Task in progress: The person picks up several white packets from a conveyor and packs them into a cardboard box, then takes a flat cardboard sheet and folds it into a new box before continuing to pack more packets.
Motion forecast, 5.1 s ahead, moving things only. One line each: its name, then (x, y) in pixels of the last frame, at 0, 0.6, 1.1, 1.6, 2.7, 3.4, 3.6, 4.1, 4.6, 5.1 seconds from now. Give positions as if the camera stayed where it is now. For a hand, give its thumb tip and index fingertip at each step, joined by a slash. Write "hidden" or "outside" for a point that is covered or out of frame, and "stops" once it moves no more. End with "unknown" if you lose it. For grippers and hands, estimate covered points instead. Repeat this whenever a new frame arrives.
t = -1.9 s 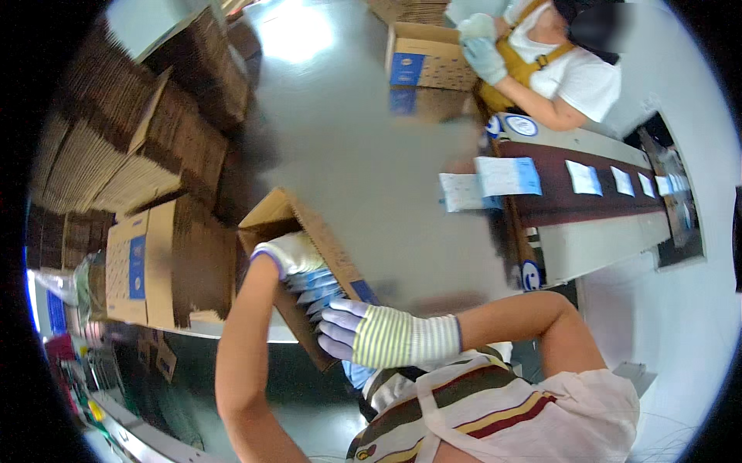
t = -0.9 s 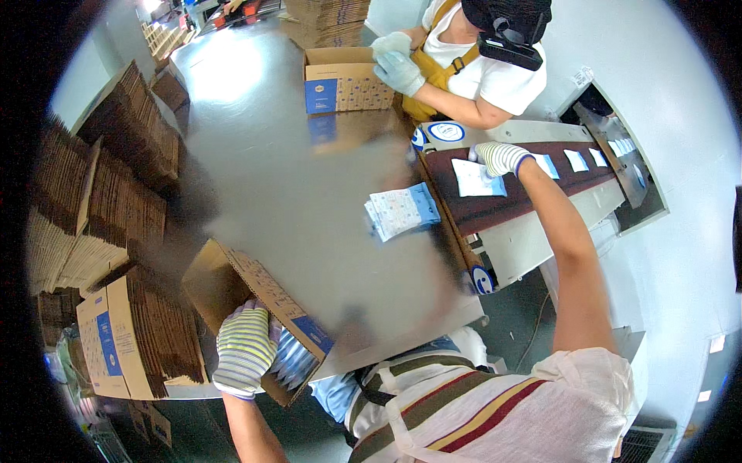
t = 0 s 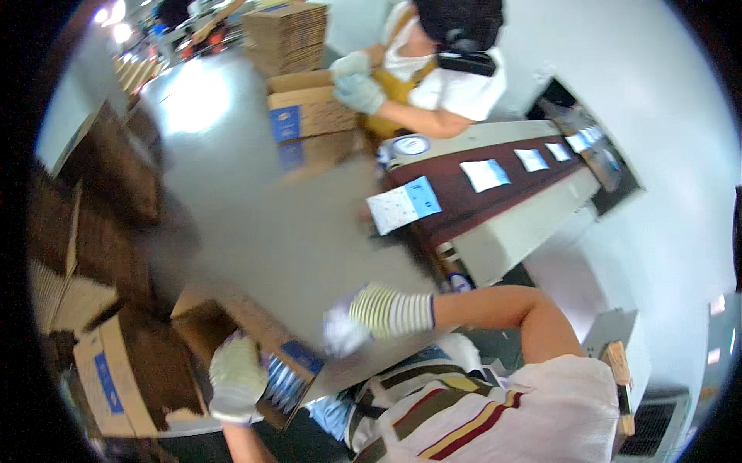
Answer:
brown cardboard box with blue label: (246, 353) (269, 335) (250, 317) (202, 163) (180, 81) stops
brown cardboard box with blue label: (110, 380) (110, 380) (110, 380) (110, 380) (108, 394) (250, 357) (253, 362) (230, 364) (237, 354) (202, 337)
bunch of white and blue packets: (279, 383) (301, 368) hidden hidden hidden hidden hidden hidden hidden hidden
bunch of white and blue packets: (343, 332) (203, 317) (232, 307) (232, 307) hidden hidden hidden hidden hidden hidden
left hand: (263, 355)/(252, 344) (285, 334)/(271, 335) (286, 340)/(274, 330) (200, 365)/(183, 343) (163, 431)/(146, 426) (212, 426)/(209, 413) (210, 410)/(208, 409) (235, 404)/(231, 409) (238, 366)/(222, 340) (234, 376)/(203, 363)
right hand: (362, 330)/(352, 316) (230, 317)/(213, 280) (306, 424)/(268, 405) (193, 219)/(175, 199) (276, 359)/(259, 340) (281, 237)/(281, 228) (266, 265)/(269, 236) (258, 328)/(246, 290) (266, 299)/(259, 293) (278, 288)/(271, 241)

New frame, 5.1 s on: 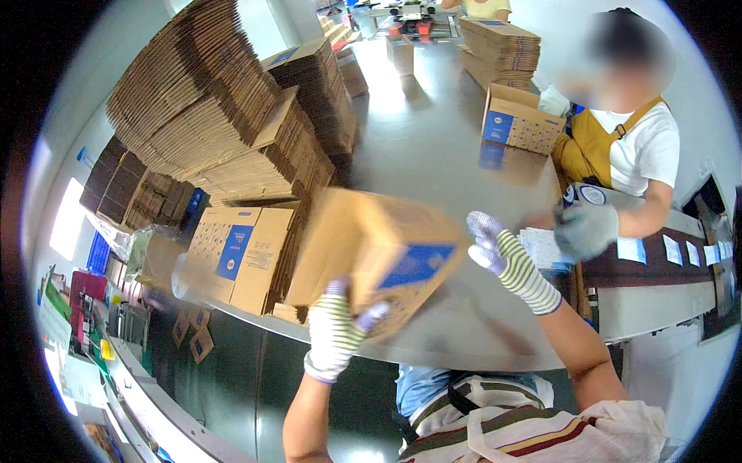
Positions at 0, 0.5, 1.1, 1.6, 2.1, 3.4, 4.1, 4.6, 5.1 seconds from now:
brown cardboard box with blue label: (377, 260) (394, 298) (408, 265) (392, 255) (386, 255) (376, 252) stops
left hand: (378, 307)/(355, 284) (405, 346)/(400, 320) (371, 346)/(367, 314) (407, 336)/(400, 316) (407, 332)/(399, 317) (417, 315)/(392, 307) (410, 310)/(376, 308) (403, 309)/(366, 313) (402, 304)/(366, 313)
right hand: (466, 254)/(470, 217) (384, 332)/(378, 308) (388, 317)/(401, 293) (400, 283)/(401, 269) (548, 454)/(482, 442) (414, 318)/(392, 305) (425, 310)/(402, 298) (421, 309)/(403, 299) (419, 311)/(404, 306)

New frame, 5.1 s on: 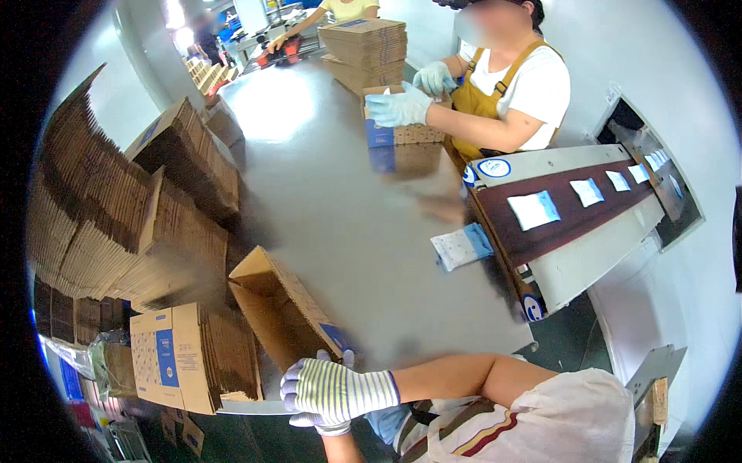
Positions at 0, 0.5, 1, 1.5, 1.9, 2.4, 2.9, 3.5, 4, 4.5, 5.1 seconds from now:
brown cardboard box with blue label: (286, 313) (286, 312) (288, 308) (291, 308) (288, 312) (282, 314) (284, 318) (287, 321) (294, 321) stops
bunch of white and blue packets: (461, 247) (461, 247) (461, 247) (461, 247) (457, 263) (416, 326) (260, 327) (286, 352) (323, 362) (328, 368) (329, 367)
left hand: (332, 352)/(303, 371) (338, 357)/(308, 366) (321, 357)/(300, 365) (338, 362)/(316, 337) (339, 362)/(314, 336) (339, 360)/(316, 335) (347, 357)/(333, 346) (256, 304)/(252, 290) (331, 342)/(324, 329) (333, 357)/(320, 352) (332, 360)/(319, 353)
right hand: (349, 355)/(329, 361) (343, 354)/(320, 359) (308, 420)/(295, 401) (452, 218)/(447, 203) (462, 258)/(459, 245) (428, 336)/(409, 314) (288, 350)/(265, 324) (328, 352)/(292, 305) (345, 377)/(304, 323) (413, 272)/(404, 238) (467, 270)/(465, 252)

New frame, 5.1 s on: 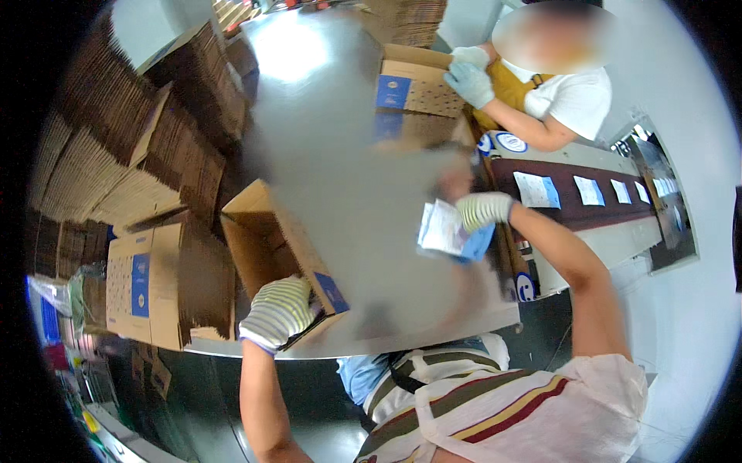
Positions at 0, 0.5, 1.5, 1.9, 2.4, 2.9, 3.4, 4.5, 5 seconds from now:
brown cardboard box with blue label: (282, 260) (273, 263) (274, 261) (292, 262) (302, 265) (301, 263) (282, 267) (273, 266) (264, 133)
bunch of white and blue packets: (311, 310) (309, 316) (306, 326) (306, 326) (306, 326) (306, 326) (306, 326) hidden hidden
bunch of white and blue packets: (453, 230) (284, 211) (289, 294) (295, 302) (305, 308) (308, 308) (313, 310) hidden hidden
bunch of white and blue packets: hidden (463, 210) (463, 210) (463, 210) (463, 210) (463, 210) (397, 292) (295, 230) (295, 230)
left hand: (314, 304)/(301, 295) (327, 297)/(311, 290) (284, 227)/(280, 226) (305, 270)/(298, 265) (305, 291)/(300, 266) (308, 291)/(303, 265) (312, 284)/(305, 261) (330, 276)/(323, 257) (189, 280)/(177, 259)
right hand: (465, 237)/(466, 219) (306, 257)/(282, 214) (307, 325)/(283, 266) (305, 355)/(293, 351) (464, 197)/(458, 179) (481, 193)/(467, 173) (419, 300)/(403, 259) (311, 348)/(287, 308) (273, 175)/(258, 152)

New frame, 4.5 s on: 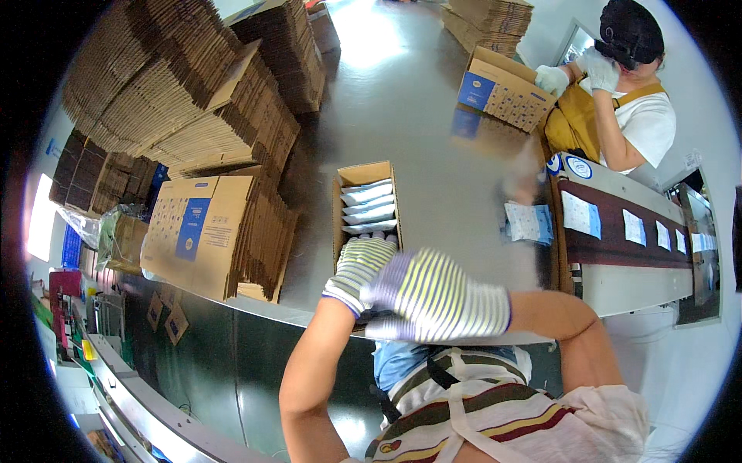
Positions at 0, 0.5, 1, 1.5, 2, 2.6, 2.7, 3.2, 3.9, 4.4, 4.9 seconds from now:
brown cardboard box with blue label: (368, 237) (380, 105) outside outside outside hidden hidden hidden hidden hidden hidden
brown cardboard box with blue label: (192, 229) (189, 228) (193, 248) (370, 244) (387, 249) (355, 259) (357, 257) (361, 260) (378, 235) (368, 268) (385, 240)
left hand: (395, 260)/(390, 239) (250, 236)/(242, 213) (225, 306)/(205, 276) (291, 315)/(283, 300) (313, 294)/(304, 277) (344, 288)/(331, 289) (342, 271)/(328, 286) (390, 282)/(367, 251) (391, 297)/(370, 262) (348, 331)/(350, 319) (353, 323)/(335, 300)
right hand: (376, 326)/(361, 282) (356, 150)/(345, 124) (373, 257)/(364, 215) (457, 158)/(452, 142) (433, 166)/(455, 137) (393, 224)/(385, 209) (398, 224)/(391, 212) (408, 221)/(402, 210) (390, 254)/(412, 212) (353, 301)/(356, 280) (384, 321)/(379, 277)

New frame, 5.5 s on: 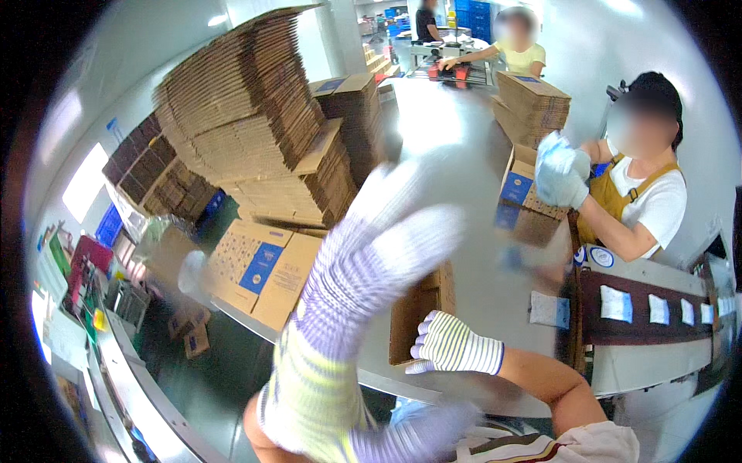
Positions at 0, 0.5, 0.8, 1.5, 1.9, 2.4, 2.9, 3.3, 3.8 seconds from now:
brown cardboard box with blue label: (422, 313) (410, 268) (423, 294) (405, 290) (400, 289) stops
right hand: (413, 369)/(420, 352) (404, 373)/(411, 356) (402, 381)/(409, 361) (415, 367)/(427, 352) (410, 361)/(420, 351) (401, 360)/(415, 351) stops

